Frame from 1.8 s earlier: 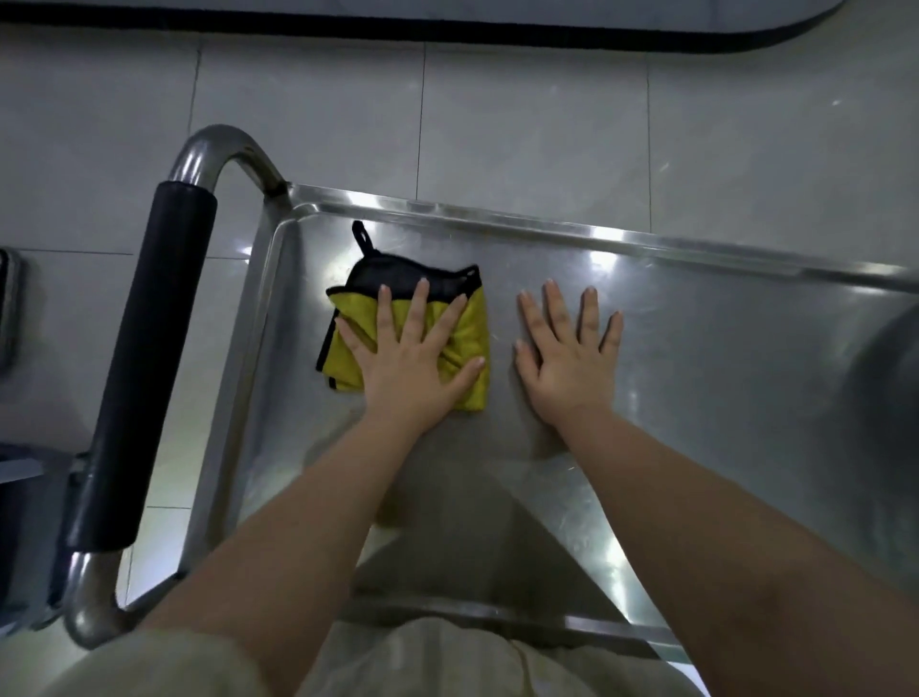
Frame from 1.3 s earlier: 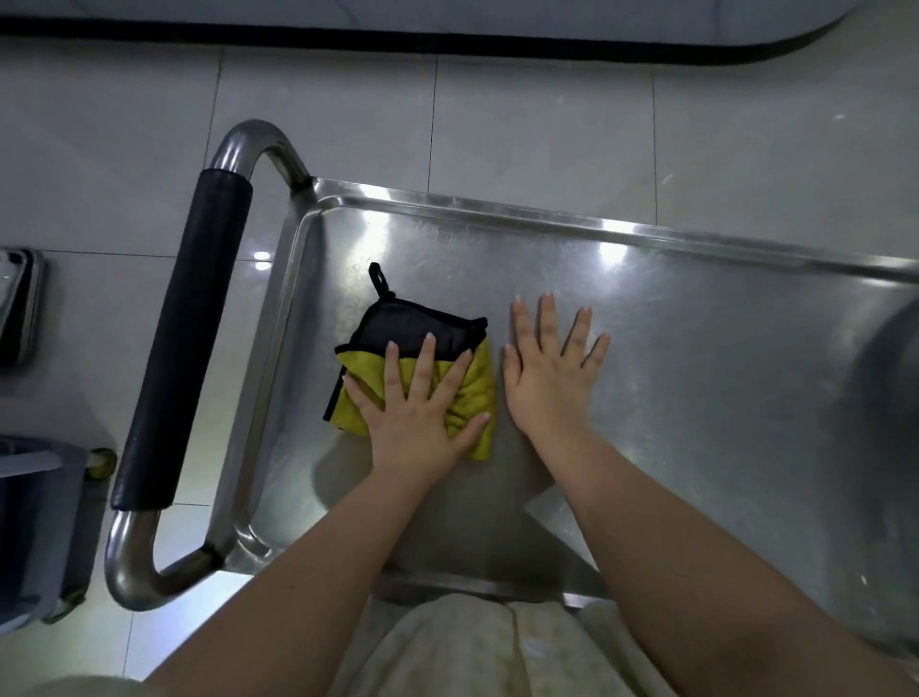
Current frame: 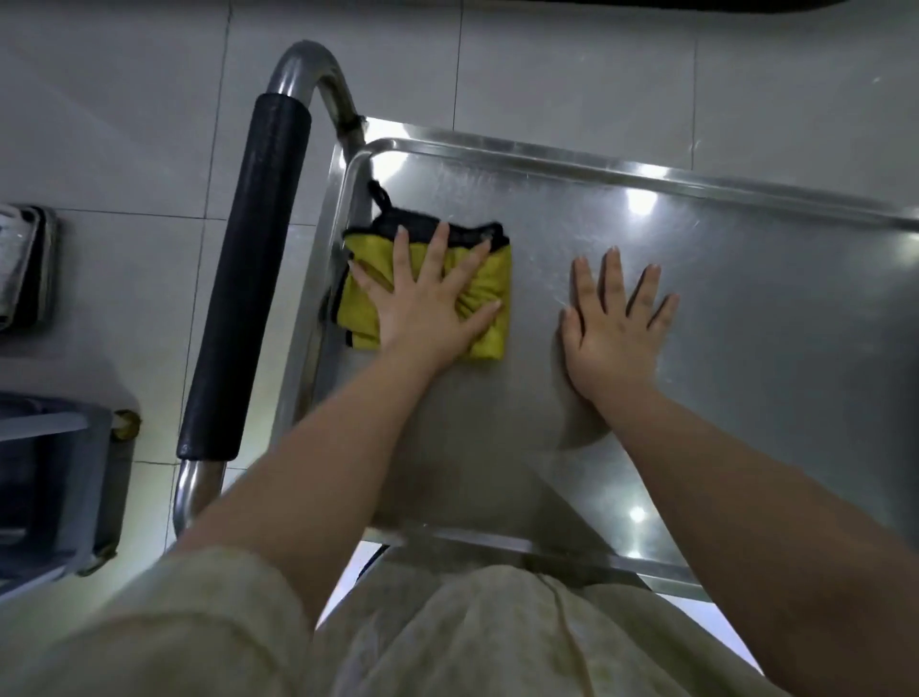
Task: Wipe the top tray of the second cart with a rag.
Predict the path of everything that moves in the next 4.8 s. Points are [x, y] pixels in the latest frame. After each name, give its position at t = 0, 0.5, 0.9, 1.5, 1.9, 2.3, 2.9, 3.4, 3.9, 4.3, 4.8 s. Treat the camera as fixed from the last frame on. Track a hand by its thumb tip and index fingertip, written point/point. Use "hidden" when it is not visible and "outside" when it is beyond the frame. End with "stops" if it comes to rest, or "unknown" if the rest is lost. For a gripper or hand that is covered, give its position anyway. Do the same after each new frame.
yellow and black rag: [425, 287] [397, 298] [371, 414] [425, 428] [425, 445] [386, 472] [471, 472] [417, 457] [377, 455] [570, 499] [695, 512]
left hand: [498, 297]/[479, 237] [468, 320]/[453, 257] [442, 427]/[423, 362] [502, 445]/[482, 376] [490, 468]/[474, 402] [469, 490]/[432, 421] [553, 505]/[528, 431] [485, 491]/[468, 418] [450, 475]/[426, 414] [640, 527]/[626, 463] [774, 542]/[754, 473]
right hand: [571, 309]/[587, 261] [569, 306]/[586, 257] [567, 317]/[586, 270] [561, 442]/[568, 389] [564, 442]/[569, 389] [558, 443]/[568, 388] [635, 491]/[644, 438] [649, 507]/[666, 450] [644, 503]/[662, 452] [719, 533]/[718, 476] [869, 551]/[881, 497]

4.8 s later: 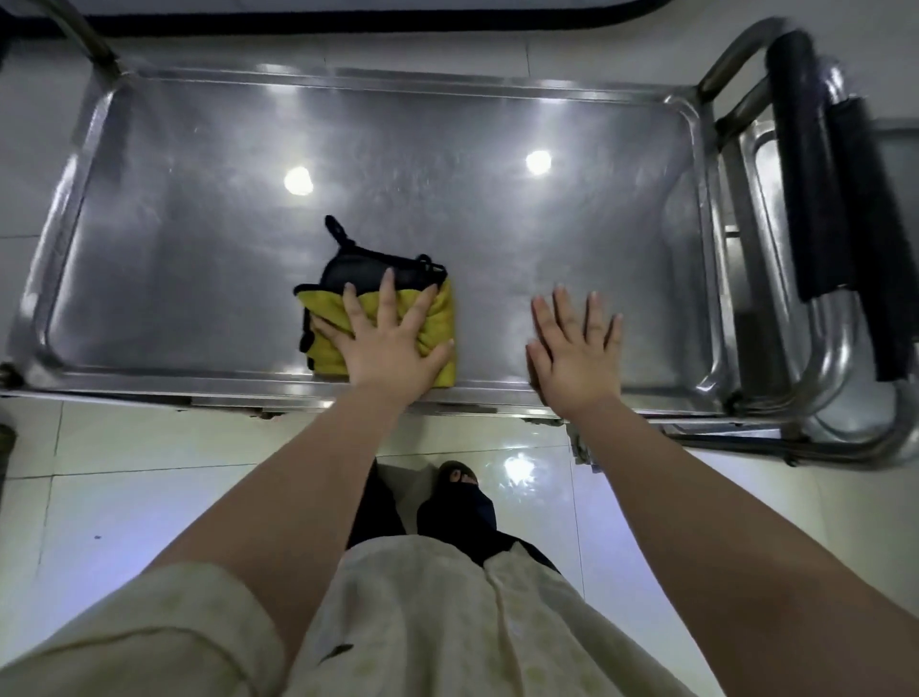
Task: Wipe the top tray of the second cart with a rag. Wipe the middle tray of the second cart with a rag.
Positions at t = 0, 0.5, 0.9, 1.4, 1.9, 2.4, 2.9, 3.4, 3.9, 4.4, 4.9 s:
yellow and black rag: [379, 318] [475, 319] [469, 321] [479, 318] [482, 318] [474, 263] [118, 21] [18, 294] [281, 490] [391, 532] [415, 371]
left hand: [453, 336]/[429, 281] [459, 361]/[454, 337] [427, 321]/[428, 300] [441, 256]/[434, 221] [459, 379]/[463, 332] [410, 220]/[418, 209] outside outside [206, 461]/[224, 445] [354, 510]/[361, 495] [387, 396]/[391, 384]
right hand: [537, 336]/[544, 293] [529, 348]/[528, 328] [504, 304]/[506, 278] [542, 293]/[547, 280] [521, 387]/[514, 370] [548, 204]/[524, 189] outside [96, 221]/[108, 173] [356, 493]/[334, 469] [438, 514]/[421, 493] [449, 399]/[442, 384]

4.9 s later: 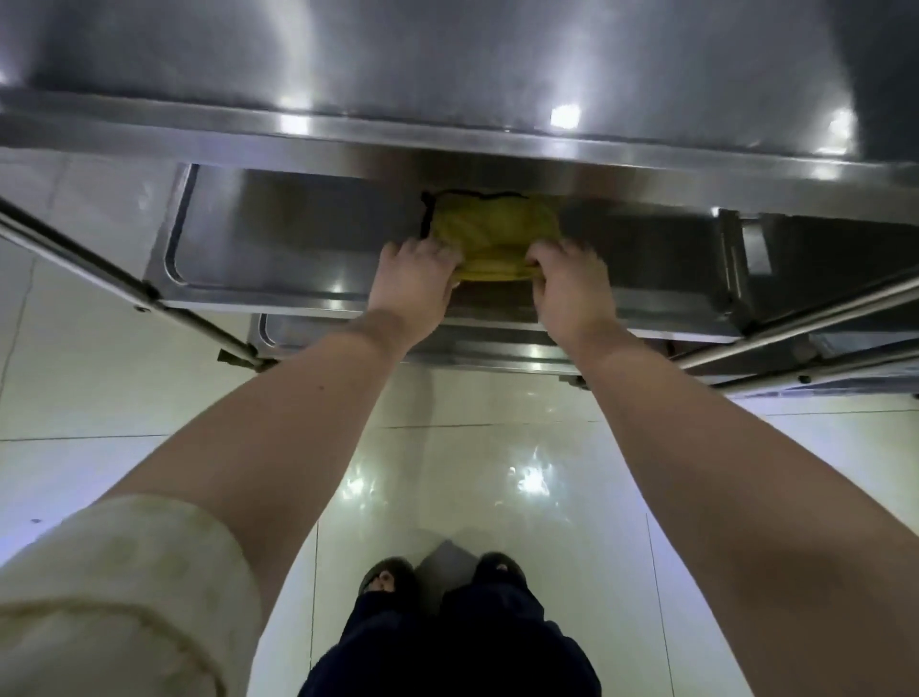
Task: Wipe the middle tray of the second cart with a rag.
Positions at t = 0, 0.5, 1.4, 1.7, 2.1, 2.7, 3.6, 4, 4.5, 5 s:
yellow and black rag: [491, 236] [489, 284] [574, 238] [574, 240] [489, 240] [614, 249] [589, 186] [679, 199] [594, 215] [605, 252]
left hand: [449, 273]/[452, 261] [431, 238]/[432, 211] [434, 237]/[434, 202] [440, 237]/[440, 202] [431, 242]/[429, 203] [467, 236]/[471, 205] [532, 210]/[527, 172] [536, 212]/[532, 177] [522, 212]/[526, 176] [527, 210]/[531, 179]
right hand: [541, 278]/[529, 260] [451, 272]/[458, 235] [544, 222]/[558, 196] [539, 220]/[558, 195] [448, 226]/[462, 194] [584, 235]/[600, 204] [550, 176]/[565, 144] [644, 187]/[664, 163] [570, 210]/[587, 177] [576, 249]/[594, 213]

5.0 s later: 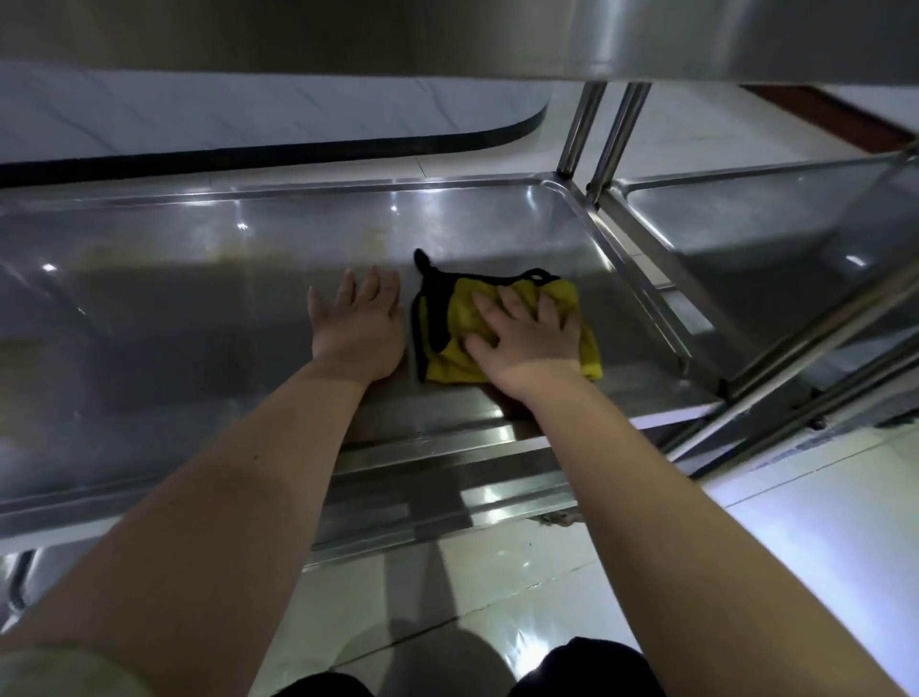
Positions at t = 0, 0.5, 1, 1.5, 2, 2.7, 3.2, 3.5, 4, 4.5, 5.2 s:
yellow and black rag: [505, 329] [619, 327] [490, 334] [604, 329] [523, 371] [406, 354] [398, 253] [409, 333] [386, 340] [315, 324] [306, 299]
left hand: [392, 302]/[391, 268] [398, 303]/[398, 271] [337, 311]/[334, 274] [356, 317]/[340, 277] [347, 316]/[340, 281] [311, 318]/[314, 274] [314, 305]/[303, 267] [306, 299]/[300, 270] [444, 333]/[439, 287] [335, 309]/[324, 268] [370, 280]/[338, 240]
right hand: [467, 333]/[478, 288] [592, 324]/[603, 289] [427, 326]/[454, 287] [557, 321]/[586, 289] [481, 375]/[494, 321] [343, 353]/[358, 303] [347, 249]/[369, 219] [350, 334]/[366, 287] [446, 297]/[445, 266] [391, 282]/[397, 263] [389, 286]/[389, 254]

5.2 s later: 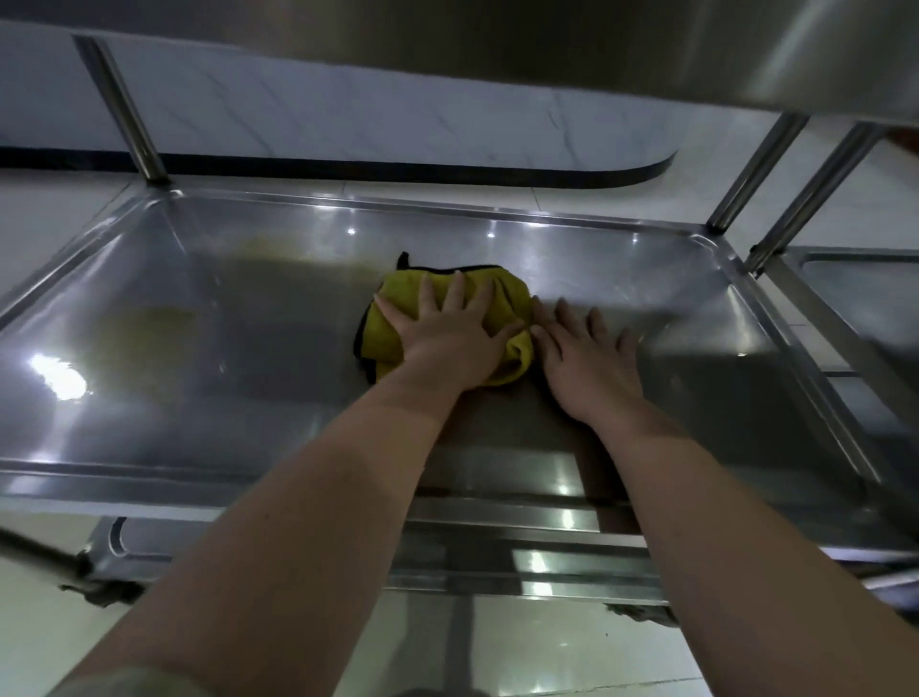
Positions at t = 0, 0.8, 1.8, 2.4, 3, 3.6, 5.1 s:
yellow and black rag: [445, 326] [327, 285] [245, 284] [248, 311] [301, 302] [182, 320] [199, 355]
left hand: [516, 319]/[488, 271] [387, 277]/[366, 234] [308, 277]/[292, 237] [315, 301]/[292, 258] [365, 296]/[354, 259] [262, 310]/[249, 268] [284, 342]/[270, 295]
right hand: [536, 329]/[537, 294] [459, 323]/[478, 282] [405, 331]/[428, 282] [352, 336]/[373, 291] [345, 336]/[379, 294] [349, 339]/[377, 294] [424, 376]/[442, 323]

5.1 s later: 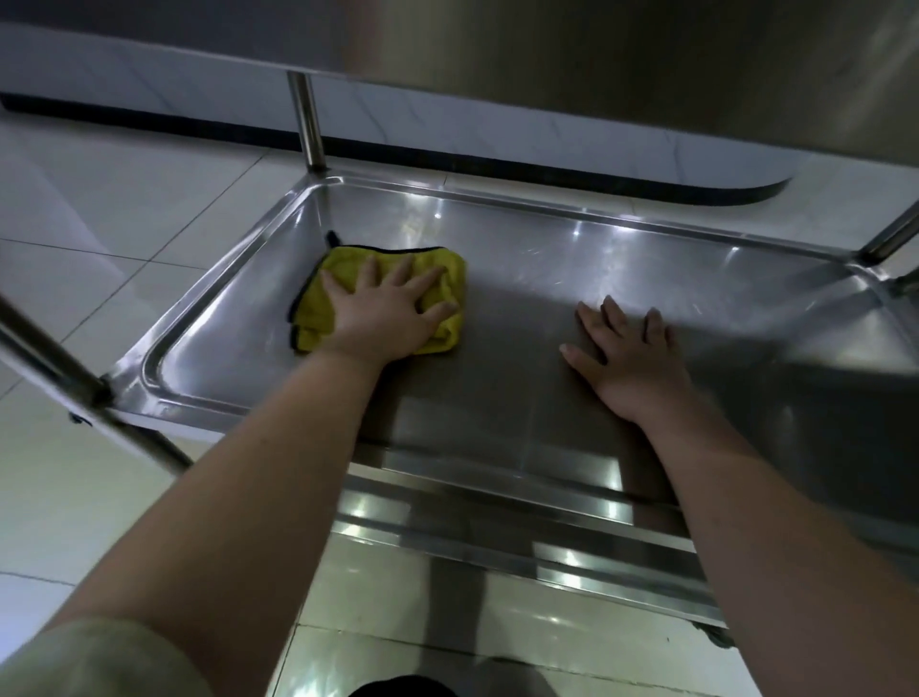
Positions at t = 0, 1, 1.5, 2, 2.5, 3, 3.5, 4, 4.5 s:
yellow and black rag: [381, 300] [486, 356] [370, 341] [206, 349] [380, 373] [528, 337] [478, 348] [477, 380] [603, 398]
left hand: [452, 299]/[439, 259] [570, 372]/[553, 320] [437, 345]/[422, 292] [284, 346]/[267, 299] [452, 388]/[442, 327] [613, 356]/[593, 303] [542, 368]/[532, 311] [553, 402]/[539, 342] [575, 346]/[582, 309]
right hand: [565, 348]/[581, 305] [570, 350]/[579, 315] [490, 363]/[498, 316] [494, 363]/[502, 316] [596, 387]/[607, 334] [637, 369]/[647, 331] [659, 365]/[659, 332] [638, 365]/[636, 334] [627, 369]/[625, 325]

